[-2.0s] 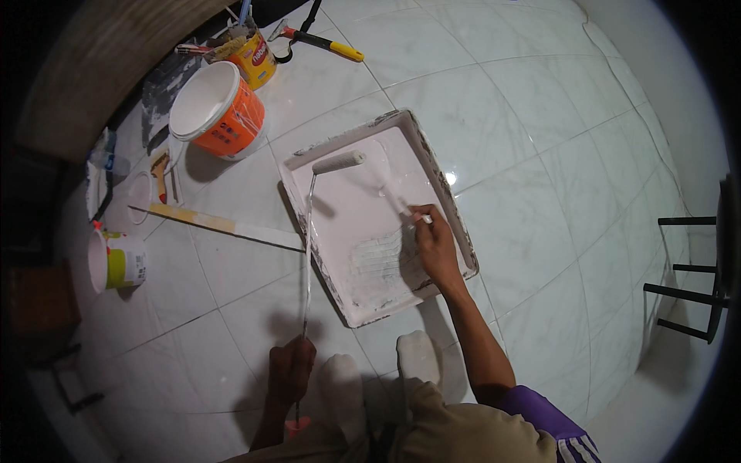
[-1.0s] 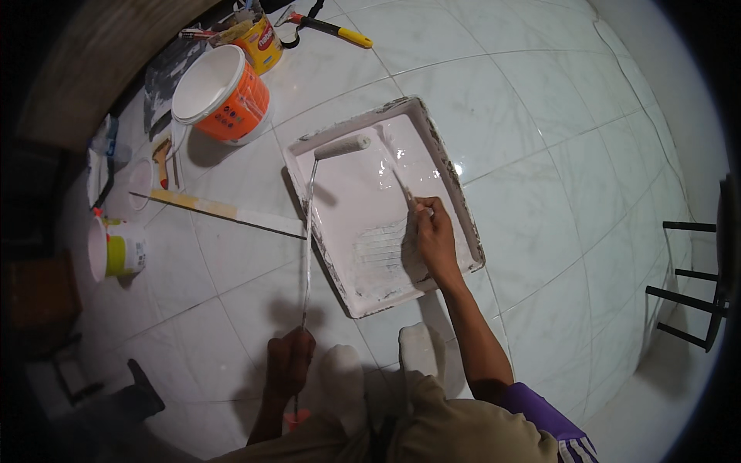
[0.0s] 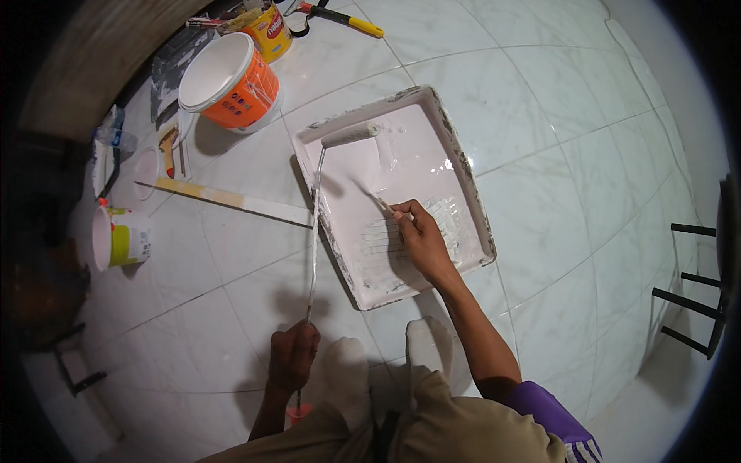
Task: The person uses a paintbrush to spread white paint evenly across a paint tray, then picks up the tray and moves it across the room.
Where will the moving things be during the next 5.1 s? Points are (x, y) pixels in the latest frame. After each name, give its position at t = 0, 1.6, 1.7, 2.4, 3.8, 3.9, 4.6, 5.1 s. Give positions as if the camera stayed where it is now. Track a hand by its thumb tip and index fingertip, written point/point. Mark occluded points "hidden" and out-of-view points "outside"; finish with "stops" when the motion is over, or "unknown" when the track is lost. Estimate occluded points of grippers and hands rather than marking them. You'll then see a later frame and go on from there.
small paintbrush: (375, 199) (356, 204) (358, 198) (368, 196) (367, 200) (369, 197) (373, 202) (383, 192)
right hand: (401, 212)/(396, 215) (382, 221)/(378, 224) (383, 219)/(379, 222) (383, 221)/(380, 223) (391, 212)/(387, 213) (390, 215)/(387, 216) (394, 220)/(391, 222) (397, 210)/(392, 213)

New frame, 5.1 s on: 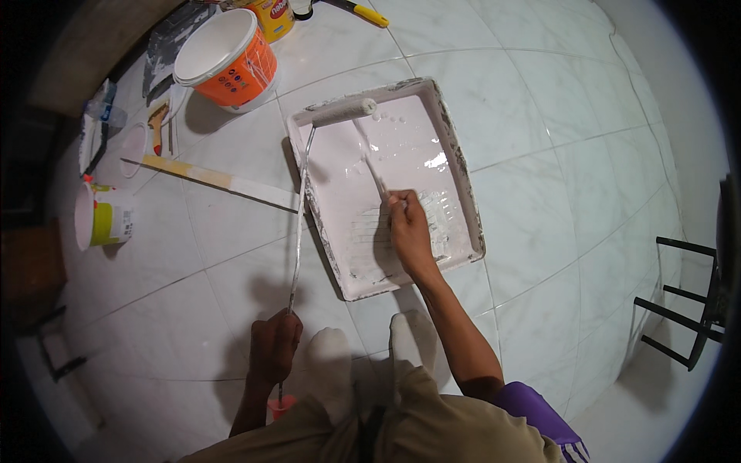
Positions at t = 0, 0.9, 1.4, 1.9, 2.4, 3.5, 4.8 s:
small paintbrush: (377, 181) (386, 172) (387, 174) (371, 185) (377, 182) (378, 183) (413, 162)
right hand: (391, 200)/(385, 203) (404, 193)/(399, 194) (402, 196)/(398, 199) (399, 196)/(394, 201) (404, 200)/(398, 203) (407, 193)/(403, 197) (426, 187)/(422, 189)

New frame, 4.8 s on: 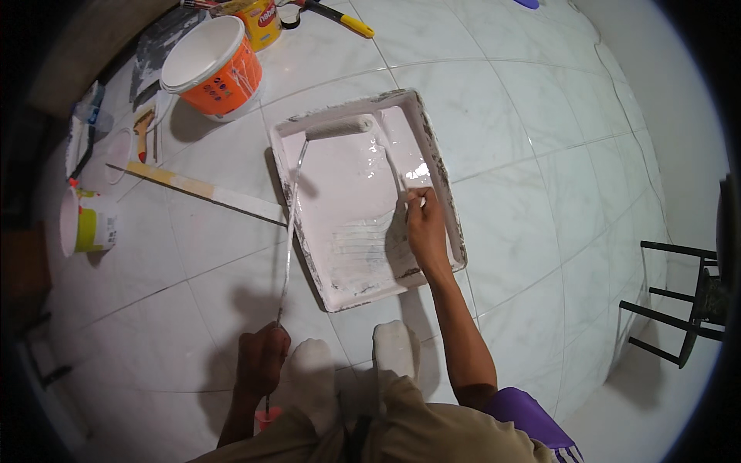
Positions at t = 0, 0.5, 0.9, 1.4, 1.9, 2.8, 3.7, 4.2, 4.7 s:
small paintbrush: (396, 174) (386, 189) (397, 177) (384, 183) (393, 174) (392, 176) (395, 178) (413, 174) (427, 181)
right hand: (409, 198)/(406, 200) (410, 198)/(405, 202) (413, 197)/(408, 201) (413, 198)/(407, 205) (416, 197)/(410, 202) (417, 199)/(411, 204) (418, 197)/(411, 202) (420, 194)/(419, 197) (430, 202)/(427, 205)

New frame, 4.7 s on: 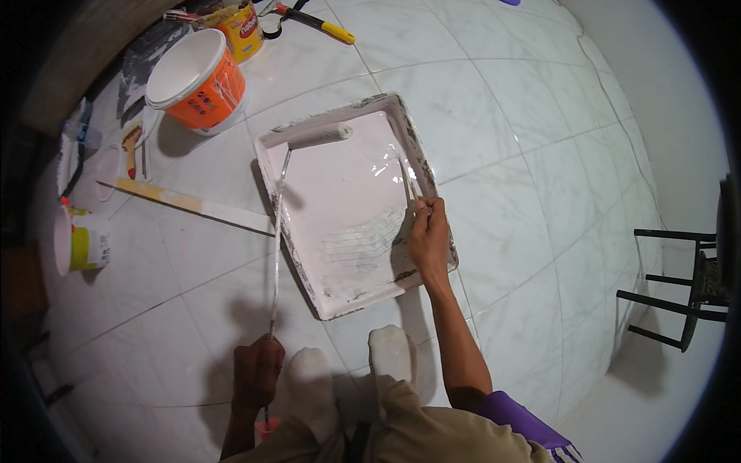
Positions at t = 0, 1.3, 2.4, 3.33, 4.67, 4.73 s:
small paintbrush: (409, 183) (385, 184) (367, 191) (368, 187) (357, 189) (356, 192)
right hand: (413, 204)/(411, 207) (411, 202)/(410, 205) (389, 204)/(385, 208) (387, 207)/(385, 211) (373, 213)/(370, 219) (370, 214)/(367, 219)

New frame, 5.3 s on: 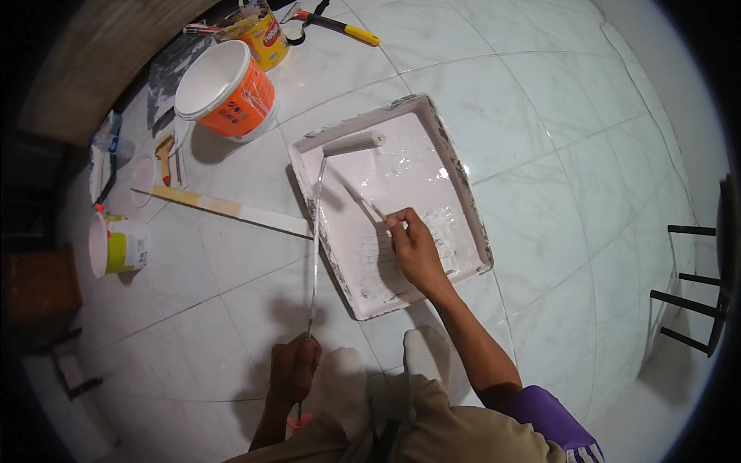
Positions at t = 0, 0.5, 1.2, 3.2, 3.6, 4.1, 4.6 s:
small paintbrush: (368, 204) (360, 207) (358, 213) (354, 216) (354, 214) (343, 219) (345, 217)
right hand: (400, 219)/(396, 221) (394, 217)/(393, 220) (387, 224)/(384, 226) (370, 233)/(371, 238) stops

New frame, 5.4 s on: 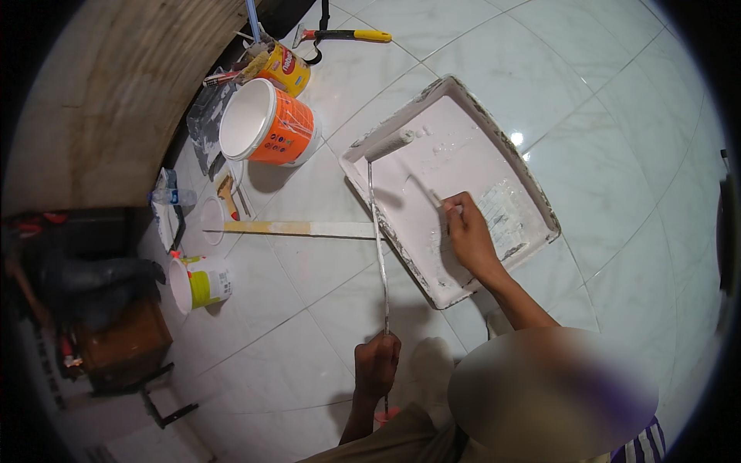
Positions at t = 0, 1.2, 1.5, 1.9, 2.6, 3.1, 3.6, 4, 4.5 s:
small paintbrush: (428, 192) (434, 186) (440, 182) (436, 183) (442, 182) (444, 178) (449, 178) (441, 187) (455, 179)
right hand: (450, 210)/(449, 214) (455, 208)/(452, 211) (456, 203)/(454, 207) (455, 206)/(452, 212) (459, 202)/(457, 207) (463, 199)/(461, 204) (464, 199)/(463, 203) (468, 199)/(467, 202) (477, 194)/(473, 198)

